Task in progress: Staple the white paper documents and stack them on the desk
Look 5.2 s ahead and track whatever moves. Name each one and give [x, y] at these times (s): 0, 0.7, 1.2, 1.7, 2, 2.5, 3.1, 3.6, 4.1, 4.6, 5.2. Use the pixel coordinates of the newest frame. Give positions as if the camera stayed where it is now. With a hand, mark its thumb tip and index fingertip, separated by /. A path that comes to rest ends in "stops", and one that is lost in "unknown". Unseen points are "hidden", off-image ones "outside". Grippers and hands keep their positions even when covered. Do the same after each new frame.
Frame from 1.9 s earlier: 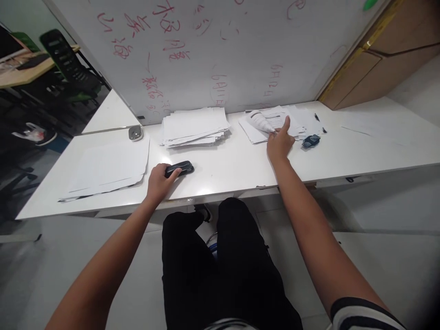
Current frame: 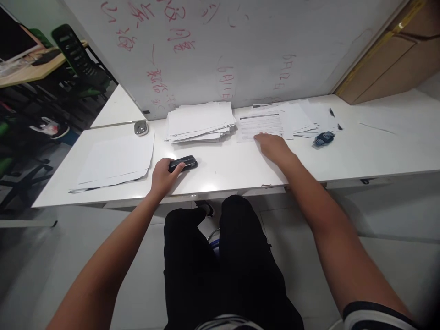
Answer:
printed sheets with a dark header bar: [261, 126] [259, 126] [228, 166] [220, 179] [225, 185] [224, 202] [253, 188] [220, 175] [219, 168] [219, 160] [217, 150]
left hand: [182, 163]/[176, 165] [183, 164]/[177, 167] [180, 165]/[174, 156] [196, 204]/[201, 202] [214, 198]/[216, 193] [216, 216]/[218, 207] [218, 211]/[214, 198] [196, 171]/[190, 162] [196, 173]/[197, 165] [195, 169]/[195, 169] [192, 169]/[193, 170]
right hand: [263, 142]/[257, 139] [264, 140]/[262, 139] [233, 184]/[228, 179] [226, 210]/[214, 206] [229, 191]/[225, 178] [245, 197]/[245, 184] [284, 203]/[284, 190] unknown

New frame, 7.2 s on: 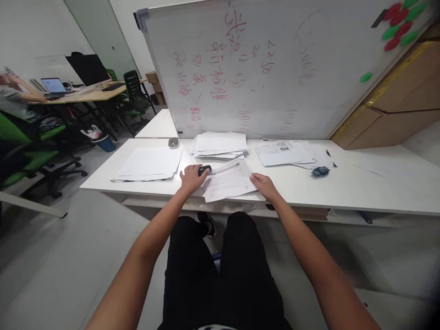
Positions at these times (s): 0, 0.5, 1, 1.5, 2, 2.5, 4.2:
printed sheets with a dark header bar: [229, 180] [229, 181] [230, 179] [246, 167] [245, 169] [232, 146] [221, 142]
left hand: [207, 169]/[202, 165] [206, 159]/[204, 164] [207, 154]/[205, 163] [200, 173]/[195, 174] [203, 176]/[196, 174] [203, 174]/[195, 173] [202, 172]/[194, 174]
right hand: [249, 176]/[245, 176] [250, 177]/[247, 177] [250, 175]/[247, 176] [271, 170]/[267, 171] [271, 168]/[268, 171] [255, 147]/[253, 150] [269, 163]/[269, 159]

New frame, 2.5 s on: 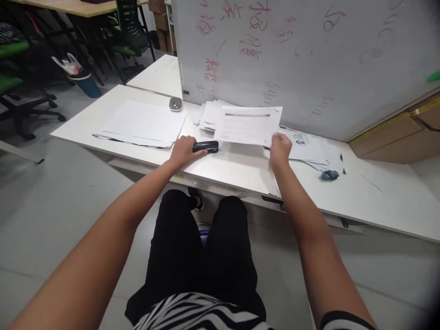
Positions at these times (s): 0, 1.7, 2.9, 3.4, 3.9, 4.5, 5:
printed sheets with a dark header bar: [247, 126] [234, 119] stops
printed sheets with a portrait photo: [299, 146] [300, 147] [245, 199] [245, 204] [240, 202] [243, 201] [247, 205]
left hand: [207, 152]/[199, 149] [207, 150]/[197, 150] [224, 202]/[224, 205] [222, 204]/[221, 205] [216, 200]/[216, 203] [221, 210]/[222, 203] [222, 208]/[224, 205]
right hand: [275, 133]/[270, 136] [282, 155]/[281, 150] [255, 211]/[265, 200] [270, 215]/[266, 215] [272, 204]/[266, 206] [276, 194]/[270, 192] [279, 197]/[275, 195]

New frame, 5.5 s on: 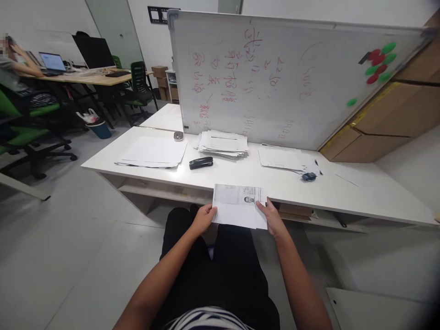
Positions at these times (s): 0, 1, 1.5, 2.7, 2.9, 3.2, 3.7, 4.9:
printed sheets with a portrait photo: [240, 205] [237, 162] [233, 169] [231, 168] [232, 167] [233, 168] [233, 168] [228, 172]
left hand: [218, 207]/[220, 210] [213, 164]/[213, 165] [209, 160]/[203, 157] [206, 158]/[201, 156] [207, 160]/[202, 158] [208, 161]/[203, 158] [207, 160]/[202, 157] [211, 155]/[206, 158]
right hand: [257, 200]/[255, 195] [248, 169]/[248, 170] [244, 174]/[246, 175] [241, 174]/[242, 173] [244, 172]/[243, 171] [244, 173]/[244, 173] [243, 173]/[242, 173] [238, 176]/[237, 178]

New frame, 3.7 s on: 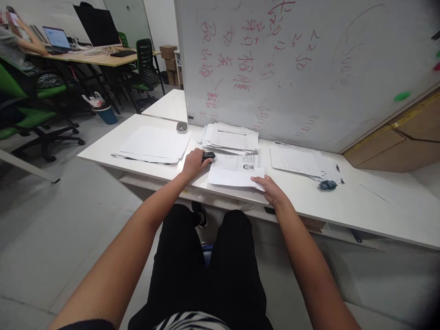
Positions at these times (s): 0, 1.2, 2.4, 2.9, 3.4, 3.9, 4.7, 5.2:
printed sheets with a portrait photo: [238, 171] [232, 174] [258, 140] [234, 135] stops
right hand: [250, 178]/[248, 177] [244, 180]/[242, 181] [269, 150]/[269, 150] [259, 145]/[268, 136] [289, 170]/[289, 162] [285, 169]/[284, 164] [291, 166]/[290, 168] [292, 166]/[291, 168]

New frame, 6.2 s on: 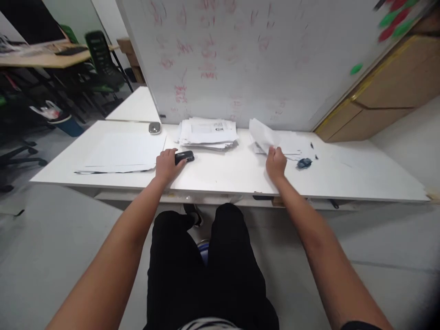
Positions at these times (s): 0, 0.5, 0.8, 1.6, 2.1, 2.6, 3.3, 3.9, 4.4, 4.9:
black stapler: [182, 158] [176, 161] [176, 161] [176, 161] [185, 159] [186, 160] [187, 161] [187, 160] [187, 161] [194, 160]
blank white sheets: [265, 137] hidden [226, 187] [270, 203] [231, 193] [220, 182] [204, 182] [194, 177] stops
left hand: [184, 159]/[178, 150] [222, 157]/[218, 150] [217, 163]/[210, 159] [202, 163]/[195, 155] [186, 161]/[184, 156] [188, 162]/[185, 155] [188, 162]/[186, 156] [189, 162]/[186, 156] [188, 161]/[187, 156] [195, 148]/[189, 154]
right hand: [272, 146]/[267, 152] [260, 161]/[262, 148] [232, 168]/[233, 166] [271, 199]/[272, 196] [262, 189]/[264, 186] [262, 180]/[266, 179] [250, 181]/[255, 180] [238, 176]/[240, 175] [229, 177]/[231, 177] [230, 176]/[232, 177]

